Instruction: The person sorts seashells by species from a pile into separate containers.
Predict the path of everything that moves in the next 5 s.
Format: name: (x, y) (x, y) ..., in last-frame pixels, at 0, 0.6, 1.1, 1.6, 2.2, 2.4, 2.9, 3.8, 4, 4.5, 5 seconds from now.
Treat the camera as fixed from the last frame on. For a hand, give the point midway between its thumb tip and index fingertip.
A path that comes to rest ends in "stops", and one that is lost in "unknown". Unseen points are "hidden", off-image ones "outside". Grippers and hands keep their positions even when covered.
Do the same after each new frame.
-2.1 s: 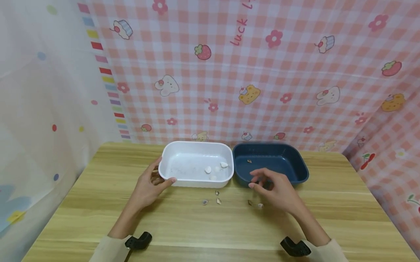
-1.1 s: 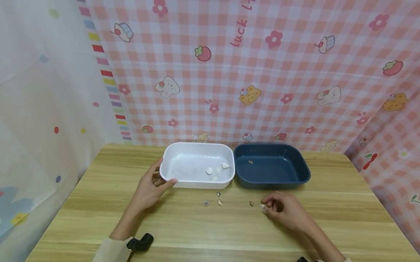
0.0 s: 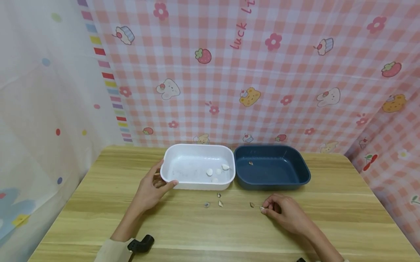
small pale seashell: (262, 208) (263, 210) (263, 211) (262, 210) (262, 208) (262, 208) (261, 207) (259, 183) (259, 177) (256, 168) (253, 173)
right hand: (259, 206) (258, 206) (258, 207) (259, 207) (259, 206) (259, 206) (258, 206) (258, 184) (258, 178) (255, 168) (253, 165)

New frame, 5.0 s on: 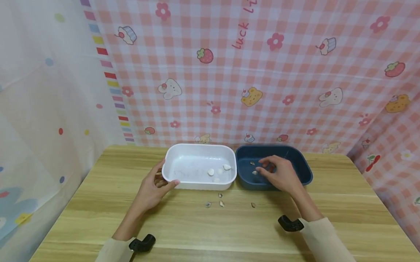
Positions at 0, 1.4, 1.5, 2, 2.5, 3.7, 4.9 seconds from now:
small dark brown seashell: (253, 205) (253, 205) (253, 205) (253, 205) (254, 205) (254, 195) (262, 169)
right hand: (255, 165) (250, 201) (249, 202) (248, 203) (250, 202) (252, 193) (257, 168)

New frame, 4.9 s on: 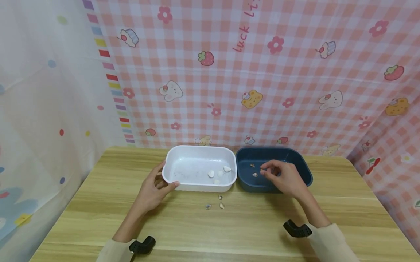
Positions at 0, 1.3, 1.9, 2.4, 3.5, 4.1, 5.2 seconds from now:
small dark brown seashell: (262, 171) hidden hidden (260, 183) stops
cream pointed seashell: (222, 206) (222, 206) (222, 206) (222, 206) (221, 207) (221, 208) (241, 187)
right hand: (258, 170) (255, 171) (240, 186) (227, 198) (220, 203) (221, 205) (239, 186)

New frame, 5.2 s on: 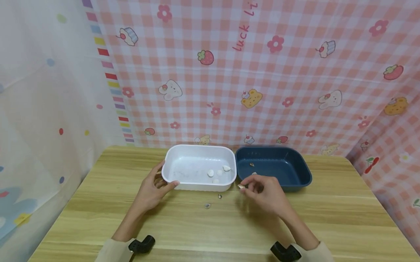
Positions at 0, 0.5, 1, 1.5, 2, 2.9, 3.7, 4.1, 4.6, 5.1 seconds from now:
cream pointed seashell: (241, 186) (254, 173) (263, 167) (262, 174) stops
right hand: (239, 186) (252, 173) (260, 167) (263, 164) (257, 167) (230, 190) (218, 196) (219, 198) (221, 198) (224, 195)

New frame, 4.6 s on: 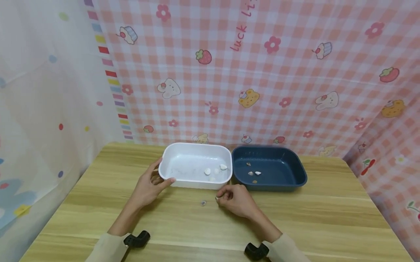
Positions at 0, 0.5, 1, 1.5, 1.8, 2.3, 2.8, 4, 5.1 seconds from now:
small brown and white seashell: (217, 198) (220, 195) (228, 188) (236, 176) (241, 171) (246, 168) (253, 180) stops
right hand: (217, 196) (220, 193) (227, 186) (234, 175) (239, 170) (242, 166) (243, 164) (217, 183) (203, 203)

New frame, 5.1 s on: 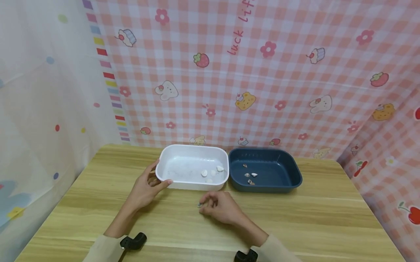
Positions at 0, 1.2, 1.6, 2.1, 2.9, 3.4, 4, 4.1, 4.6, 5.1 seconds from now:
small gray seashell: (200, 205) (200, 208) (200, 208) (206, 204) (209, 204) (215, 203) (231, 192) (232, 190) (244, 180) (255, 170)
right hand: (200, 204) (201, 204) (201, 206) (203, 203) (207, 199) (214, 197) (229, 188) (231, 186) (242, 177) (252, 169)

